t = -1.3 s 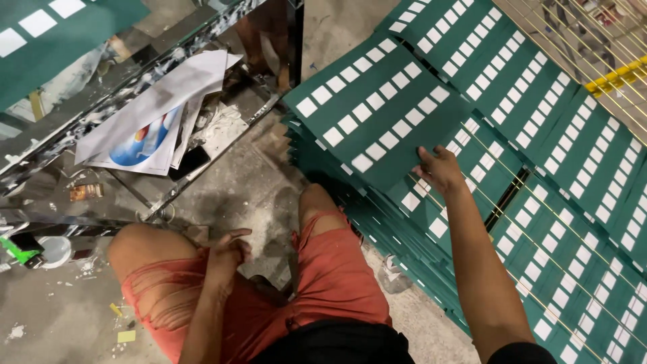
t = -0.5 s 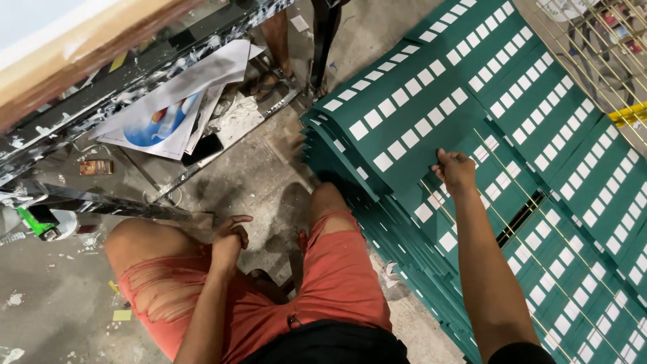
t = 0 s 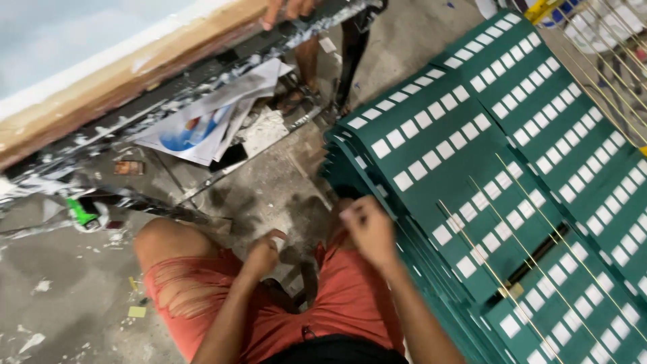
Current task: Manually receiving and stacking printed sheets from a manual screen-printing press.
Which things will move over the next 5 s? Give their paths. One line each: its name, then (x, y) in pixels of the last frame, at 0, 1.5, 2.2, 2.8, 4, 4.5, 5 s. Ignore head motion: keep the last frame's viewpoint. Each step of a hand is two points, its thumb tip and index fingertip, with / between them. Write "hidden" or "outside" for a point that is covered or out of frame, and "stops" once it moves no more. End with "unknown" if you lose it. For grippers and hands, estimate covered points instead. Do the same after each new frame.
green sheet with white squares: hidden hidden (152, 40) (101, 7) (359, 245) (472, 207) (497, 197)
left hand: (271, 250)/(283, 240) (286, 266)/(283, 253) (280, 266)/(281, 249) (284, 257)/(284, 250) (272, 247)/(280, 225) (348, 208)/(360, 197) (388, 182)/(389, 181)
right hand: (349, 213)/(355, 212) (293, 244)/(296, 234) (223, 25)/(238, 11) outside (459, 244)/(465, 229) (504, 296)/(505, 287) (527, 265)/(522, 256)

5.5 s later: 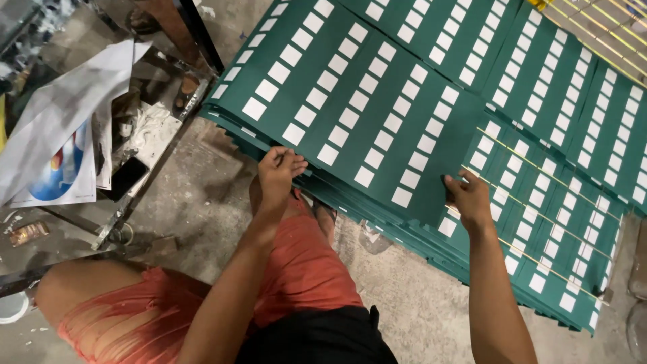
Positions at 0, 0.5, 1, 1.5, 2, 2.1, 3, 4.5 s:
green sheet with white squares: outside outside outside outside outside outside outside (198, 212)
left hand: (292, 150)/(294, 151) (291, 149)/(293, 148) (288, 152)/(291, 151) (293, 155)/(292, 155) (290, 156)/(288, 155) (290, 156)/(289, 155) (259, 186)/(262, 179) (144, 263)/(173, 250)
right hand: (447, 177)/(449, 174) (440, 174)/(445, 169) (443, 172)/(448, 167) (443, 176)/(446, 166) (441, 177)/(444, 168) (441, 177)/(444, 167) (374, 155)/(376, 144) (294, 97)/(292, 85)

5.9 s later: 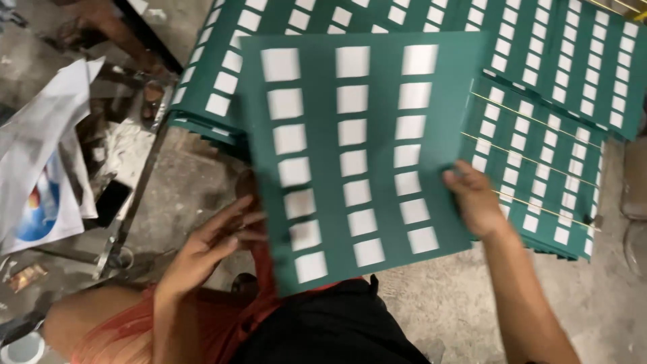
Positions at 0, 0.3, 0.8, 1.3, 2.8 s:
green sheet with white squares: (356, 160) (508, 148) (493, 158) (490, 152) (453, 149)
left hand: (236, 238)/(243, 202) (223, 204)/(225, 180) (209, 229)/(205, 205) (211, 232)/(209, 206) (205, 261)/(170, 242)
right hand: (447, 174)/(441, 163) (566, 193)/(567, 186) (558, 197)/(562, 189) (549, 191)/(554, 184) (186, 271)/(167, 245)

